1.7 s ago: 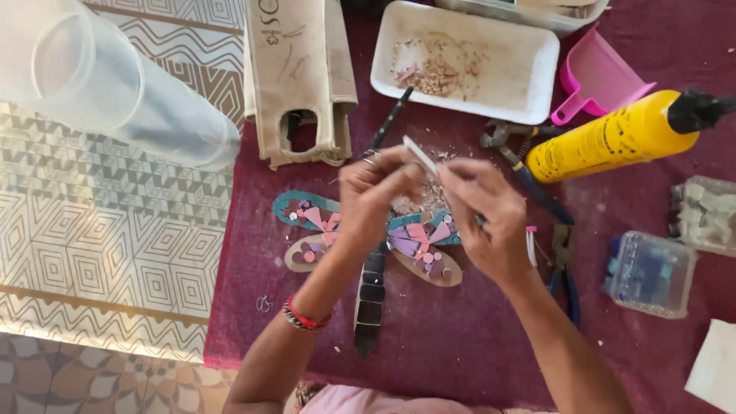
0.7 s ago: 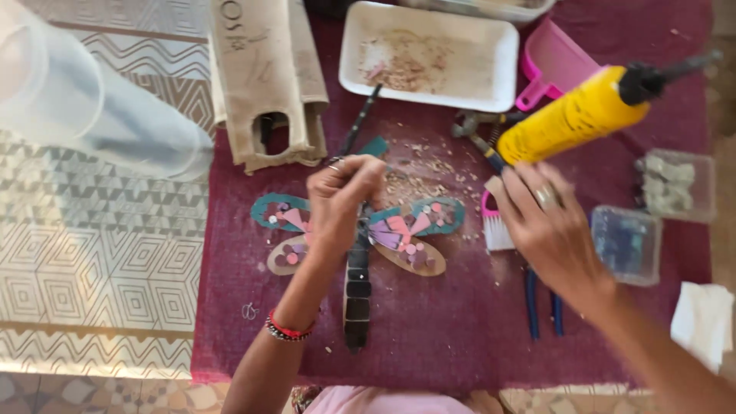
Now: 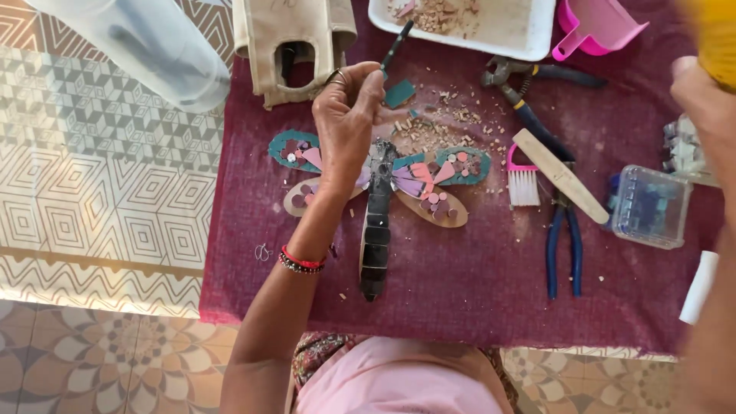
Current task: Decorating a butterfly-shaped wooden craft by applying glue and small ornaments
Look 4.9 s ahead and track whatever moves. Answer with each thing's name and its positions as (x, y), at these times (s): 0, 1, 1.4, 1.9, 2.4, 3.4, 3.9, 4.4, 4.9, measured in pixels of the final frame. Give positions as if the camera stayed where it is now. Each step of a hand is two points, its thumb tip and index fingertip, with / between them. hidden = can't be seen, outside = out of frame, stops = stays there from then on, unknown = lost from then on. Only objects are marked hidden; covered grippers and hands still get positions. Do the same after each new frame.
yellow glue bottle: (715, 40) (557, 99) (554, 100) (535, 97) (559, 95) (536, 99) (530, 97) stops
left hand: (382, 79)/(383, 73) (384, 84)/(388, 70) (386, 85)/(394, 73) (385, 86)/(394, 73) (387, 86)/(399, 72) (392, 88)/(402, 75) (409, 92)/(403, 76) stops
right hand: (694, 55)/(710, 93) (497, 93)/(545, 52) (487, 98)/(571, 66) (496, 101)/(571, 69) (566, 96)/(649, 87) (497, 97)/(582, 75) (489, 98)/(569, 76) (495, 93)/(570, 69) (495, 91)/(568, 69)

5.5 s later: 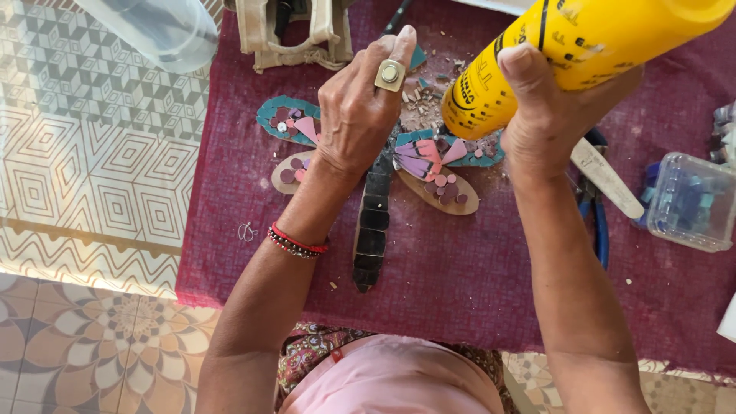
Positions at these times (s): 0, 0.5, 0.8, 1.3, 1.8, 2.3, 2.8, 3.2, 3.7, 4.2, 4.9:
yellow glue bottle: (566, 48) (564, 49) (566, 49) (589, 54) (620, 104) (716, 32) (681, 49) (687, 40) (634, 64) stops
tiny teal tile piece: hidden hidden hidden hidden hidden hidden (444, 90) (453, 109) (458, 116) (443, 124) (431, 128)
left hand: (400, 51)/(405, 29) (394, 51)/(406, 29) (389, 50)/(406, 28) (412, 56)/(406, 27) (397, 52)/(397, 19) (384, 38)/(387, 49) (446, 99)/(441, 88) (446, 119)/(428, 76) (456, 128)/(445, 79) (409, 123)/(423, 114) (404, 132)/(428, 121)
right hand: (518, 50)/(615, 17) (516, 55)/(622, 20) (511, 56)/(613, 19) (532, 58)/(668, 17) (509, 165)/(618, 75) (662, 49)/(634, 23) (683, 72)/(616, 21) (689, 78)/(655, 5) (470, 120)/(454, 122) (455, 120)/(440, 123) (448, 128)/(442, 135)

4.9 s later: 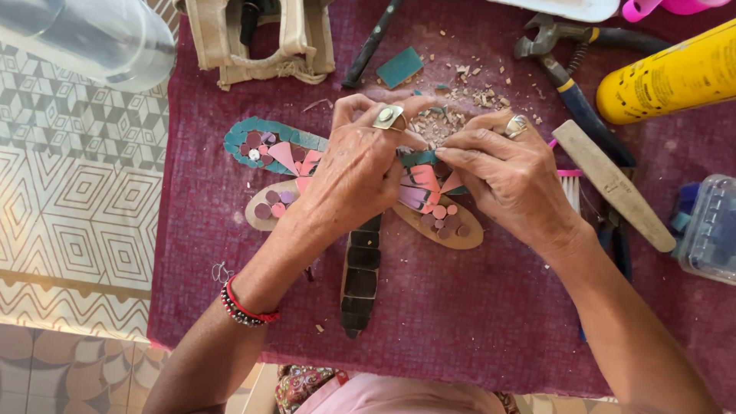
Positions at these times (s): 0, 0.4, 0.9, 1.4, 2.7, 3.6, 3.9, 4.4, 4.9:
left hand: (399, 159)/(427, 147) (381, 173)/(438, 110) (380, 173)/(434, 104) (374, 179)/(432, 107) (375, 165)/(441, 132) (373, 163)/(418, 85) (386, 159)/(418, 85) (380, 156)/(421, 98) (387, 170)/(424, 99)
right hand: (451, 154)/(444, 162) (450, 157)/(440, 146) (458, 147)/(462, 98) (458, 150)/(451, 106) (449, 162)/(448, 119) (460, 152)/(471, 92) (455, 187)/(484, 194) (454, 190)/(481, 196) (447, 192)/(473, 192)

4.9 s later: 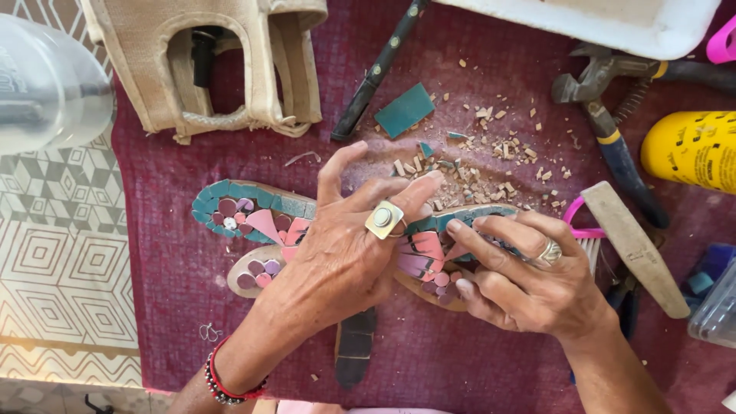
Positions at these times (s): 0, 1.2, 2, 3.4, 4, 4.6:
yellow glue bottle: (696, 149) (696, 149) (696, 149) (696, 149) (696, 149) outside
left hand: (387, 237)/(435, 181) (419, 172)/(417, 143) (348, 164)/(399, 150) (382, 169)/(362, 138) (371, 173)/(401, 145) (381, 180)/(427, 159)
right hand: (454, 281)/(482, 276) (572, 231)/(584, 226) (474, 193)/(484, 175) (452, 167)/(450, 161) outside/(696, 208) outside

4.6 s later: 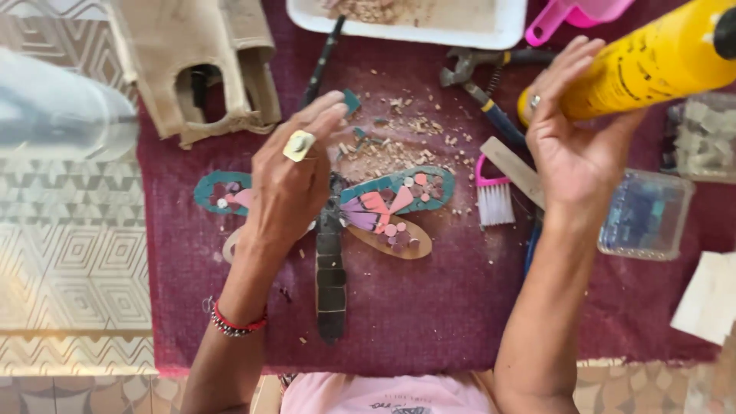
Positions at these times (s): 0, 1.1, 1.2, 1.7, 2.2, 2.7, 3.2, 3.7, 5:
yellow glue bottle: (633, 69) (487, 201) (485, 197) (476, 160) (477, 188) (521, 208) (463, 177) (428, 183) (426, 180)
left hand: (320, 133)/(341, 108) (321, 142)/(349, 146) (327, 142)/(346, 146) (332, 174)/(368, 118) (313, 154)/(336, 104) (328, 159)/(352, 114) (324, 173)/(358, 119) stops
right hand: (648, 90)/(579, 37) (463, 228)/(494, 157) (480, 233)/(502, 149) (486, 173)/(475, 134) (539, 207)/(515, 126) (514, 218)/(525, 146) (456, 180)/(469, 145) (459, 226)/(458, 138) (458, 220)/(456, 137)

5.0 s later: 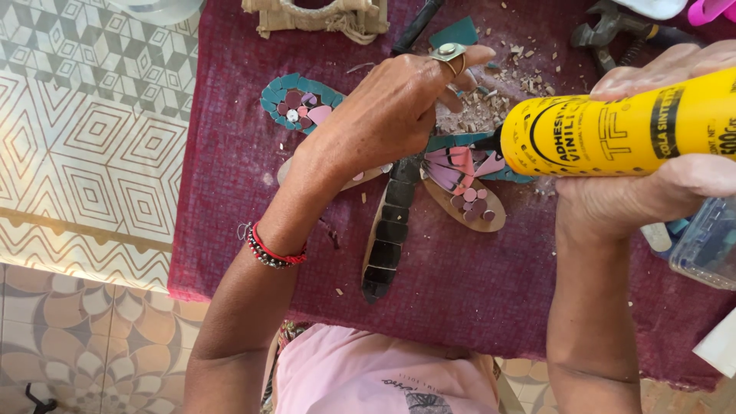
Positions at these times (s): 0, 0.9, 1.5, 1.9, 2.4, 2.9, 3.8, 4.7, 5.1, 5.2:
yellow glue bottle: (627, 132) (627, 134) (646, 141) (655, 147) (662, 152) (723, 119) outside outside stops
rectangular teal tile: (453, 36) (453, 36) (453, 36) (453, 36) (453, 36) (453, 36) (453, 36) (470, 38) (478, 39) (480, 40)
left hand: (416, 105)/(489, 48) (413, 109)/(489, 51) (414, 107)/(488, 53) (414, 105)/(488, 55) (416, 106)/(487, 53) (413, 97)/(483, 57) (431, 56)/(464, 19) (502, 34)/(494, 46) (477, 14)/(454, 43) (481, 24)/(462, 39)
right hand: (721, 185)/(672, 89) (728, 201)/(669, 95) outside/(682, 108) outside/(696, 108) outside/(715, 110) outside outside outside/(732, 151) (657, 129)/(667, 114) (637, 125)/(652, 112)

